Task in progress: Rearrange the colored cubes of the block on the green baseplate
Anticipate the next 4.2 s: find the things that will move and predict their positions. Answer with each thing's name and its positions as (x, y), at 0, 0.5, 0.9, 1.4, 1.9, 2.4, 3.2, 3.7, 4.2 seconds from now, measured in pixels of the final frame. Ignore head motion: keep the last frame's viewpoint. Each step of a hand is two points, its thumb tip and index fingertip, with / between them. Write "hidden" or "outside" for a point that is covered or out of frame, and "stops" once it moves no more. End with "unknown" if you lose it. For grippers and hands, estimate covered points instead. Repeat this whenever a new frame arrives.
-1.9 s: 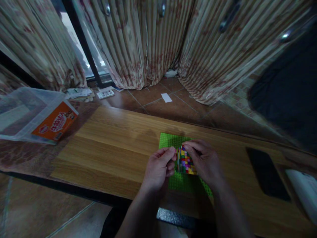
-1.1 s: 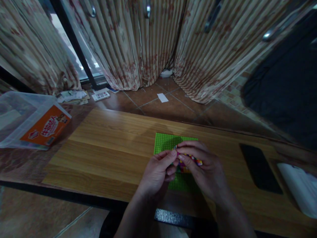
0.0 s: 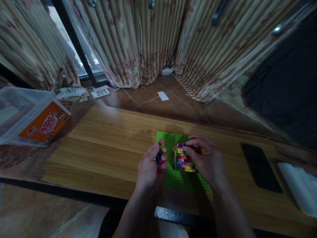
handful of small colored cubes: (159, 157) (161, 159) (163, 156) (173, 167) hidden hidden (167, 162) stops
yellow cube: hidden hidden (164, 148) (180, 151) (182, 151) (199, 146) hidden hidden hidden
left hand: (160, 144)/(163, 141) (166, 144)/(165, 142) (165, 147)/(168, 143) (182, 151)/(180, 142) (183, 151)/(181, 160) (180, 151)/(178, 157) (176, 149)/(175, 153) stops
right hand: (184, 146)/(185, 146) (182, 146)/(182, 143) (184, 146)/(184, 142) (183, 153)/(178, 151) (184, 153)/(183, 151) (200, 147)/(198, 146) (186, 147)/(187, 147) (184, 147)/(184, 143) (183, 147)/(182, 144)

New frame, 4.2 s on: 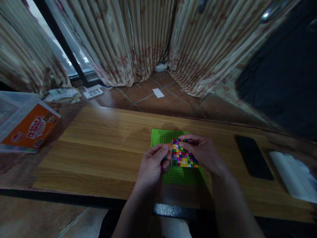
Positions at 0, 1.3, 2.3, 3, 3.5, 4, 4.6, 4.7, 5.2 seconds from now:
handful of small colored cubes: (162, 162) (160, 157) (160, 155) (164, 158) (167, 161) (163, 157) (165, 160) (166, 162) (166, 164)
orange cube: (170, 146) (189, 143) hidden hidden hidden hidden hidden hidden hidden
left hand: (172, 146)/(171, 151) (165, 143)/(165, 143) (161, 147)/(163, 141) (155, 137)/(173, 146) (159, 138)/(174, 151) (157, 138)/(171, 146) (167, 141)/(172, 152) (172, 145)/(173, 155) (173, 147)/(172, 156)
right hand: (178, 143)/(177, 140) (190, 144)/(189, 144) (182, 143)/(181, 140) (182, 145)/(178, 141) (173, 156)/(164, 151) (167, 162)/(163, 161) (175, 149)/(171, 150) (178, 147)/(173, 147) (177, 151)/(172, 149)

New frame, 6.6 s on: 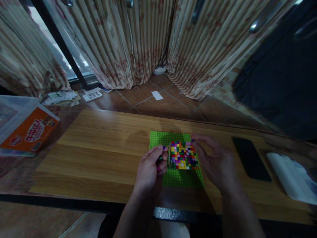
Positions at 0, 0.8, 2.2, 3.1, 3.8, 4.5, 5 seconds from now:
handful of small colored cubes: (159, 161) (159, 161) (165, 170) (159, 162) stops
dark purple cube: (164, 148) (164, 148) (174, 151) (195, 143) (188, 146) hidden hidden
left hand: (166, 146)/(166, 151) (166, 146)/(166, 151) (175, 147)/(173, 159) (159, 143)/(167, 148) (165, 147)/(166, 145) stops
right hand: (193, 144)/(190, 140) (183, 146)/(184, 141) (173, 155)/(168, 150) (196, 145)/(191, 142) (188, 146)/(186, 144) (188, 145)/(189, 141) (187, 144)/(186, 142)

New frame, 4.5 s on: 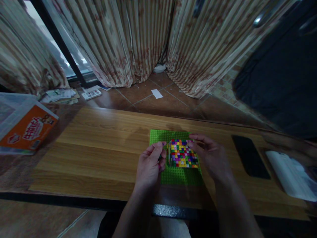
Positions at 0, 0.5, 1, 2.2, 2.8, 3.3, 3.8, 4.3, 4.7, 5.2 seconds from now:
purple cube: hidden hidden (165, 145) (175, 149) (200, 136) hidden hidden hidden hidden hidden
left hand: (167, 143)/(166, 145) (167, 144)/(167, 145) (167, 145)/(168, 146) (176, 146)/(174, 158) (173, 145)/(170, 150) stops
right hand: (188, 143)/(189, 139) (187, 142)/(186, 140) (186, 141)/(186, 140) (177, 151)/(172, 148) (201, 140)/(198, 135) (193, 143)/(192, 141) (188, 146)/(189, 142) (187, 146)/(190, 142) (187, 145)/(190, 137) (186, 145)/(188, 135)

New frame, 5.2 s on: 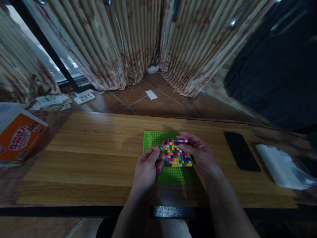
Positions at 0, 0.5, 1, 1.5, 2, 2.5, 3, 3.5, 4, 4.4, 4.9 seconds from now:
green cube: (161, 148) (168, 151) (169, 152) (186, 141) (188, 140) hidden hidden hidden hidden hidden hidden
left hand: (164, 147)/(164, 150) (169, 148)/(169, 158) (169, 148)/(166, 159) (164, 147)/(161, 157) (164, 147)/(161, 156) (163, 146)/(162, 154) (163, 146)/(161, 154) (164, 146)/(161, 154) (164, 146)/(162, 156) stops
right hand: (179, 145)/(181, 134) (171, 156)/(163, 147) (171, 152)/(164, 149) (187, 145)/(184, 138) (189, 141)/(188, 140) (183, 145)/(184, 142) (182, 146)/(183, 143) (182, 145)/(185, 138) (182, 144)/(184, 136) (181, 145)/(183, 134) (187, 142)/(188, 134)

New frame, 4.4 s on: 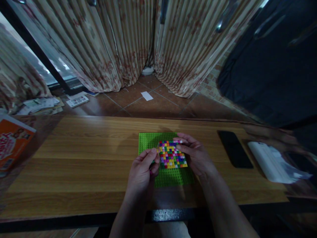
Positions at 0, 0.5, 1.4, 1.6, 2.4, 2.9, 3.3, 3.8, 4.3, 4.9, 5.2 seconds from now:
handful of small colored cubes: hidden (153, 165) (151, 165) (151, 165) (150, 164) (150, 163) (149, 163) (149, 159) stops
yellow cube: (158, 150) (157, 150) (166, 154) (190, 140) (180, 144) hidden hidden hidden hidden hidden hidden
magenta cube: hidden hidden hidden hidden hidden hidden hidden (153, 161) (157, 157) (164, 152) (164, 150)
left hand: (159, 149)/(158, 158) (158, 146)/(159, 158) (168, 154)/(163, 167) (157, 147)/(159, 154) (155, 148)/(157, 150) (156, 149)/(157, 150) (154, 147)/(156, 149) (138, 143)/(151, 143) (137, 144)/(155, 143) (166, 153)/(164, 151) (167, 153)/(164, 152)
right hand: (176, 146)/(178, 135) (182, 143)/(182, 135) (167, 162)/(164, 159) (188, 144)/(187, 142) (179, 145)/(181, 144) (179, 145)/(179, 141) (178, 145)/(179, 140) (184, 142)/(185, 139) (160, 162)/(151, 158) (165, 151)/(162, 148) (165, 150)/(162, 147)

